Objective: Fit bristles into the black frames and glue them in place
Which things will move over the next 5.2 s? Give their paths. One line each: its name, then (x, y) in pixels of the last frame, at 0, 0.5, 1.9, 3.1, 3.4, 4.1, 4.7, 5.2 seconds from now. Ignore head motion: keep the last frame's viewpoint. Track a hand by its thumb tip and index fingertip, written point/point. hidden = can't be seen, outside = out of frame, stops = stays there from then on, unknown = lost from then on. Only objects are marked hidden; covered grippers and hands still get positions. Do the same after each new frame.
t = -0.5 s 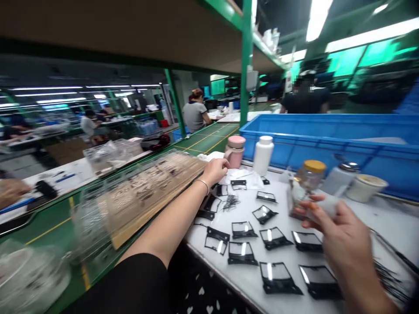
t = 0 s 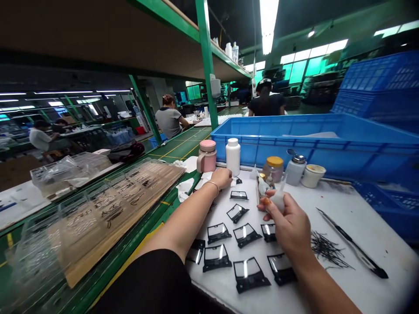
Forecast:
small white glue squeeze bottle: (278, 200) (275, 201) (257, 209) (252, 211) (253, 208) (256, 207) (256, 207) (264, 206)
crumpled white tissue: (232, 180) (226, 162) (244, 198) (240, 196) (231, 169) (221, 174) stops
black plastic window frame: (206, 190) (206, 190) (206, 190) (206, 190) (206, 190) (206, 190) (207, 190) (251, 209)
left hand: (234, 176)/(231, 176) (221, 153)/(222, 154) (248, 202)/(248, 197) (241, 193)/(241, 194) (226, 152)/(227, 151) (216, 180)/(213, 181) (215, 184)/(211, 183) (246, 196)/(243, 196)
right hand: (265, 198)/(266, 195) (263, 198)/(263, 196) (246, 213)/(244, 213) (243, 213)/(241, 217) (245, 211)/(242, 211) (248, 207)/(246, 207) (248, 208)/(246, 208) (253, 205)/(252, 207)

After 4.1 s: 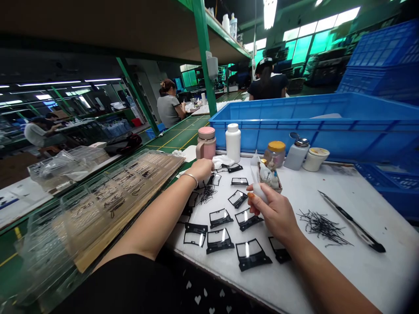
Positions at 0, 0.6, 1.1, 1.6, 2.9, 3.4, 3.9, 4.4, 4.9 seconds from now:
small white glue squeeze bottle: (259, 191) (258, 191) (267, 189) (284, 187) (309, 188) stops
black plastic window frame: (210, 179) (207, 178) (253, 194) (259, 189) (290, 205) (291, 202) (291, 204) (281, 199) (283, 198)
left hand: (216, 168)/(213, 169) (215, 172)/(211, 171) (248, 181)/(245, 181) (242, 182)/(253, 178) (287, 208)/(281, 188) (282, 207)/(272, 180) (281, 208)/(290, 207) (288, 206)/(287, 208) (283, 206)/(283, 209)
right hand: (250, 192)/(248, 192) (250, 193)/(247, 193) (255, 190)/(254, 192) (263, 187)/(272, 188) (340, 224)/(336, 222) (335, 245)/(329, 242) unknown

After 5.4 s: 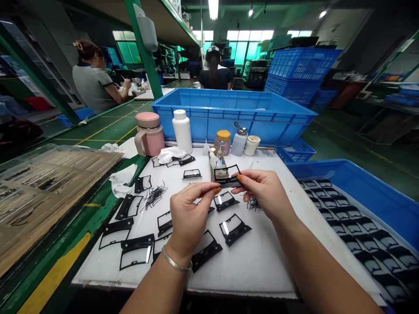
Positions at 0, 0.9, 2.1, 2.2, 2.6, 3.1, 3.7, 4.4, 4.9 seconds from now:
black plastic window frame: (227, 176) (219, 182) (220, 180) (220, 181) (220, 180) (220, 179) (218, 184) stops
left hand: (217, 189)/(219, 186) (221, 197)/(217, 208) (220, 190)/(224, 194) (222, 191)/(224, 193) (219, 191)/(222, 193) (215, 188)/(218, 189) stops
right hand: (236, 175)/(231, 177) (227, 181)/(221, 182) (225, 182)/(223, 182) (224, 183)/(222, 182) (226, 181)/(224, 183) (226, 181)/(220, 186) (224, 186)/(217, 186) (223, 187)/(215, 185) (223, 186)/(214, 184)

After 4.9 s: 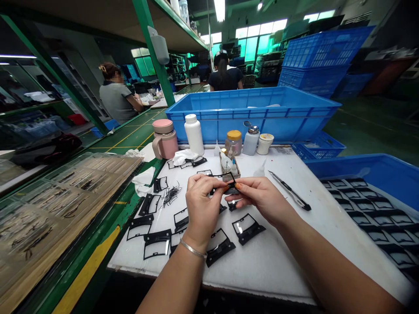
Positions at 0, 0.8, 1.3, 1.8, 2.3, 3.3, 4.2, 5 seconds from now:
black plastic window frame: (227, 183) (226, 184) (226, 181) (224, 181) (226, 182) (236, 175) hidden (234, 173)
left hand: (224, 184)/(228, 186) (226, 184)/(229, 186) (225, 183)/(216, 175) (225, 182)/(217, 178) (226, 183)/(218, 179) (200, 184)/(200, 186) (176, 192)/(181, 190) (225, 179)/(225, 172)
right hand: (233, 185)/(225, 183) (231, 185)/(224, 185) (235, 183)/(228, 184) (234, 184)/(225, 179) (235, 185)/(226, 179) (239, 182)/(241, 177) unknown

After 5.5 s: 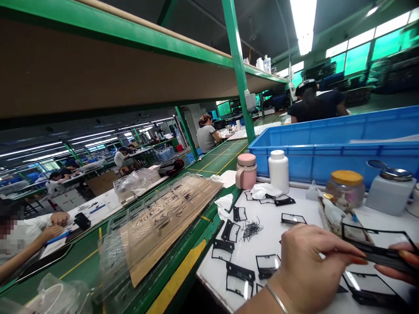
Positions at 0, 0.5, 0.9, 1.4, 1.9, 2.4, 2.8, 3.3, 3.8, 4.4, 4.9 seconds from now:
black plastic window frame: (378, 249) (377, 248) (374, 244) (369, 245) (371, 245) (369, 246) (369, 246) (368, 247) (377, 250) (379, 252) (375, 251)
left hand: (371, 258)/(374, 255) (362, 259)/(372, 251) (352, 251)/(356, 255) (352, 250)/(359, 254) (356, 253)/(364, 255) (350, 249)/(360, 253) (351, 249)/(361, 254) (350, 249)/(358, 252) (355, 249)/(359, 248) (354, 246)/(346, 242) (351, 245)/(344, 243)

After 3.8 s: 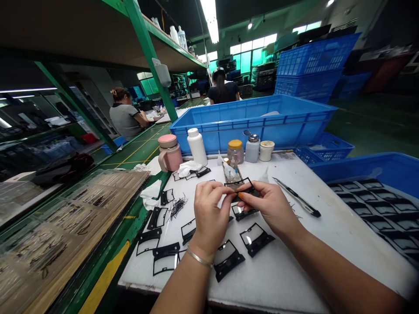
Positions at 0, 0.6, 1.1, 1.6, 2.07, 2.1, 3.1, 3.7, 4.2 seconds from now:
black plastic window frame: (239, 188) (240, 189) (239, 189) (235, 187) (235, 190) (235, 190) (235, 192) (248, 204) (249, 197)
left hand: (231, 193)/(232, 191) (231, 191)/(228, 190) (229, 191)/(227, 191) (228, 189)/(225, 190) (227, 189)/(222, 182) (228, 189)/(222, 181) (235, 194)/(229, 185) (242, 204)/(240, 191) (246, 205)/(244, 193)
right hand: (238, 192)/(237, 191) (238, 192)/(237, 190) (239, 194)/(235, 191) (239, 192)/(234, 189) (244, 185)/(240, 199) (244, 185)/(240, 199) (243, 185)/(240, 201) (244, 199)/(242, 198) (252, 190)/(243, 188)

